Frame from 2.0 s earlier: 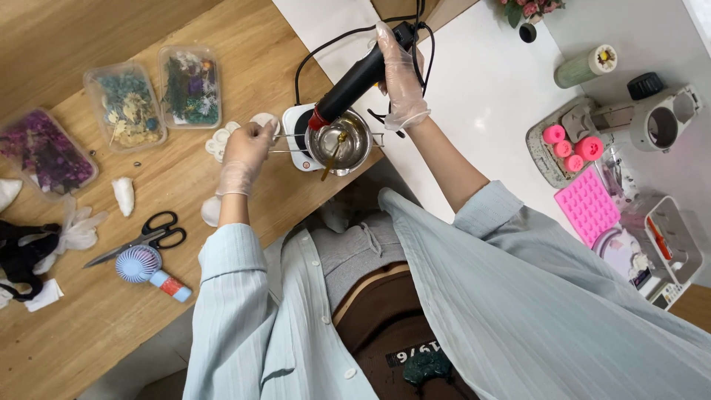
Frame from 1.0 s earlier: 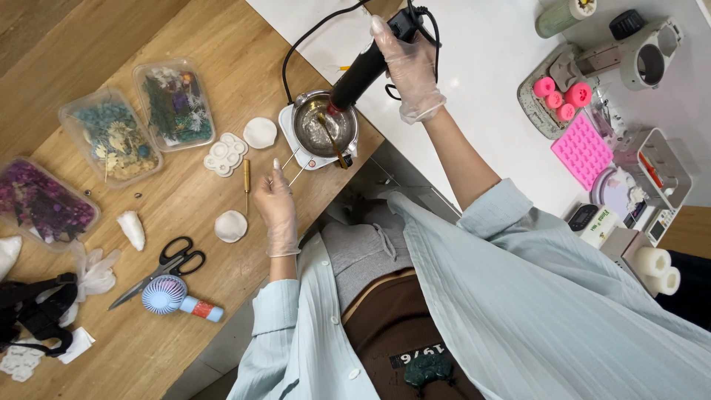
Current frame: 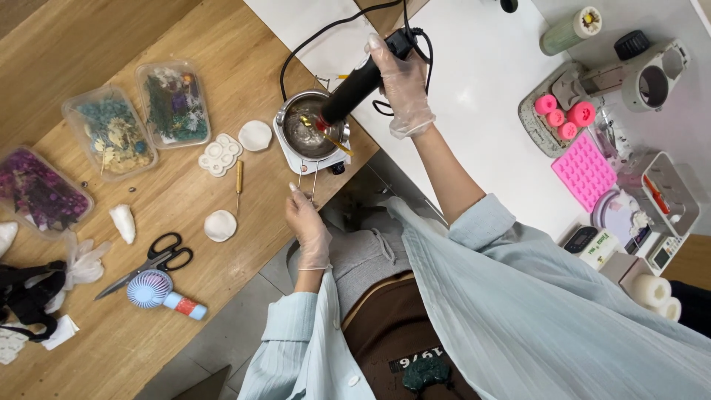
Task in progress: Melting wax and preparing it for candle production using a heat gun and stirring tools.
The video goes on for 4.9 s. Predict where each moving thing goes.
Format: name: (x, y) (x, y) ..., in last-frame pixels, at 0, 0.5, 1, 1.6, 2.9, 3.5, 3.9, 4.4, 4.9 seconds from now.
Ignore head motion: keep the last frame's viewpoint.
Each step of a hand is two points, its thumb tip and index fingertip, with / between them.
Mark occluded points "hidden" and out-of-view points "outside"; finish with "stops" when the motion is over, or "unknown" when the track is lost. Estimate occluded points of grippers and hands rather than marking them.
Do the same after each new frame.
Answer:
black heat gun with red nozzle: (362, 81) (355, 76) (364, 64) (382, 70) (457, 97) (454, 96) (454, 94) (441, 97) (441, 97)
steel melting pot with wire handle: (313, 126) (310, 123) (315, 120) (321, 118) (329, 116) (329, 116) (329, 116) (320, 116) (316, 114)
left hand: (293, 186)/(310, 197) (302, 189)/(317, 197) (311, 192)/(325, 195) (313, 193)/(328, 196) (298, 223)/(305, 218) (309, 238)/(314, 233) (310, 223)/(315, 220) (321, 182)/(322, 179) (322, 182)/(322, 181)
right hand: (372, 45)/(370, 52) (366, 36)/(368, 52) (382, 21)/(381, 32) (414, 12)/(401, 40) (419, 72)/(443, 72) (410, 82)/(431, 74) (442, 75)/(409, 76) (351, 170)/(350, 168) (332, 161)/(338, 158)

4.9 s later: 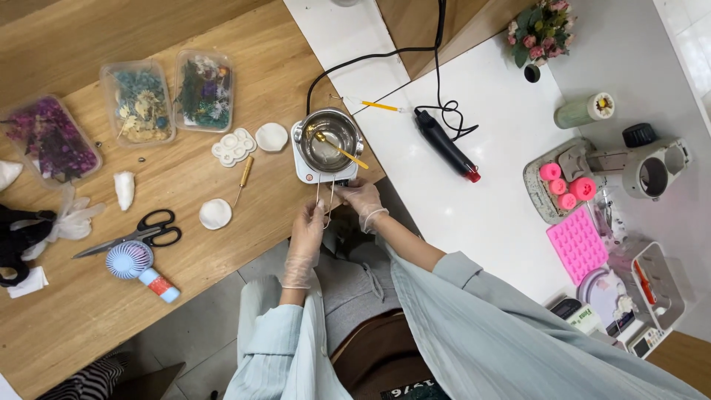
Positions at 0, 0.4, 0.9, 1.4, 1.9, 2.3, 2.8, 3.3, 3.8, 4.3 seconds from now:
gold stirring spoon: (342, 152) (342, 152) (340, 150) (336, 143) (335, 144) (343, 157) (337, 148) (336, 146) (335, 139) (337, 140)
left hand: (321, 205)/(322, 204) (307, 199)/(323, 203) (340, 208)/(335, 201) (332, 210)/(330, 205) (329, 218)/(327, 212) (327, 224)/(322, 219) (332, 226)/(329, 222) (331, 232)/(305, 208) (331, 231)/(311, 207) (332, 232)/(313, 207)
right hand: (334, 188)/(341, 186) (363, 187)/(366, 182) (361, 159)/(364, 155) (354, 139)/(354, 132) (355, 142)/(348, 135) (361, 137)/(351, 136) (357, 134)/(347, 135) (351, 126)/(344, 128) stops

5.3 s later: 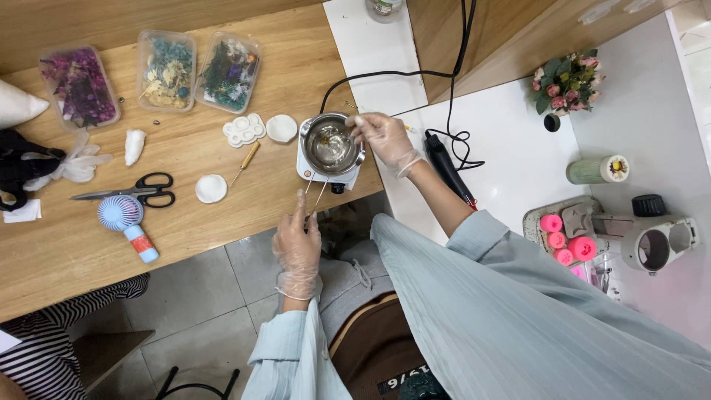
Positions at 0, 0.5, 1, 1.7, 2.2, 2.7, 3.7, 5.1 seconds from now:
gold stirring spoon: (339, 133) (343, 133) (349, 136) (347, 143) (349, 144) (347, 161) (341, 181) (341, 162)
right hand: (358, 120)/(351, 123) (358, 122)/(350, 123) (357, 128)/(352, 127) (358, 131)/(355, 134) (368, 135)/(359, 134) (369, 160)/(361, 156) (357, 194)/(354, 182) (376, 150)/(368, 151)

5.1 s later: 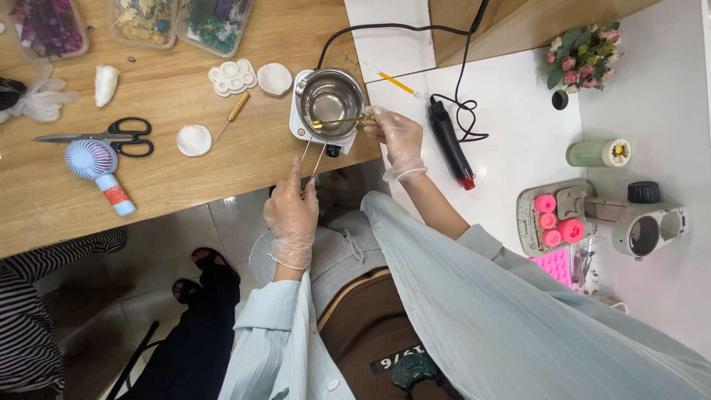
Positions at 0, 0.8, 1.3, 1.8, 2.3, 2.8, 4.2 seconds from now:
round white silicone mold: (194, 140) (194, 140) (194, 140) (194, 140) (194, 140) (190, 136) (207, 149)
left hand: (311, 184)/(295, 158) (312, 182)/(296, 156) (312, 182)/(296, 156) (310, 178)/(284, 161) (217, 159)/(164, 152) (221, 147)/(155, 130) (222, 157)/(191, 140)
right hand: (378, 110)/(370, 111) (383, 115)/(374, 118) (381, 117)/(373, 120) (381, 118)/(372, 121) (386, 116)/(377, 118) (369, 122)/(369, 119) (361, 138)/(358, 133)

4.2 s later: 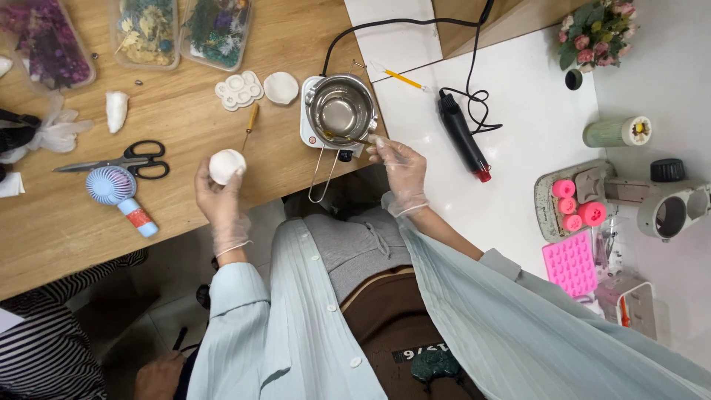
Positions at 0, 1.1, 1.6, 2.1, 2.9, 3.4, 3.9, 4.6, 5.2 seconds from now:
gold stirring spoon: (351, 139) (350, 136) (353, 133) (352, 130) (350, 127) (345, 124) (326, 127) (370, 116) (355, 99)
round white silicone mold: (280, 88) (280, 88) (280, 88) (284, 82) (297, 133) (304, 128) (292, 135) (203, 142) (208, 141)
left hand: (240, 171)/(209, 157) (250, 178)/(218, 162) (272, 94)/(271, 108) (281, 91)/(278, 92) (296, 130)/(286, 115) (297, 127)/(287, 113) (277, 135)/(274, 118) (190, 145)/(184, 130) (286, 147)/(281, 154)
right hand: (379, 143)/(375, 137) (380, 141)/(375, 137) (380, 137)/(375, 137) (382, 135)/(376, 134) (388, 126)/(379, 126) (384, 121)/(376, 122) (359, 132)/(354, 128) (397, 123)/(395, 116) (367, 96)/(368, 93)

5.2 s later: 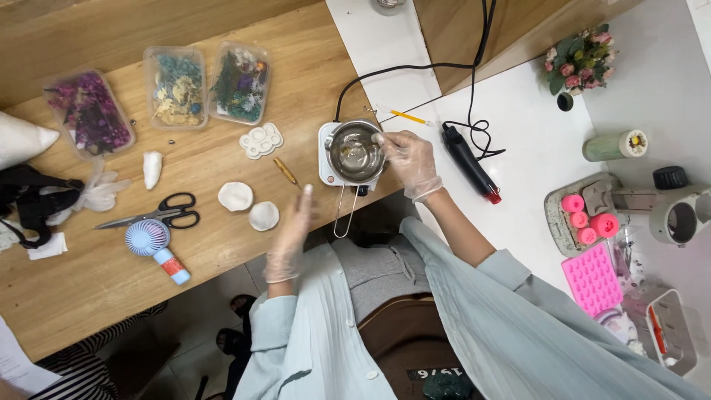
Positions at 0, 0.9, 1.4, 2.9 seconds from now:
steel melting pot with wire handle: (357, 152) (356, 139) stops
gold stirring spoon: (368, 142) (382, 139) (379, 140) (363, 159)
left hand: (307, 190)/(301, 195) (349, 198)/(361, 197) (347, 200)/(346, 194) (276, 138)/(238, 115)
right hand: (379, 139)/(380, 135) (411, 138)/(403, 136) (409, 139)/(401, 137) (394, 162)/(382, 165)

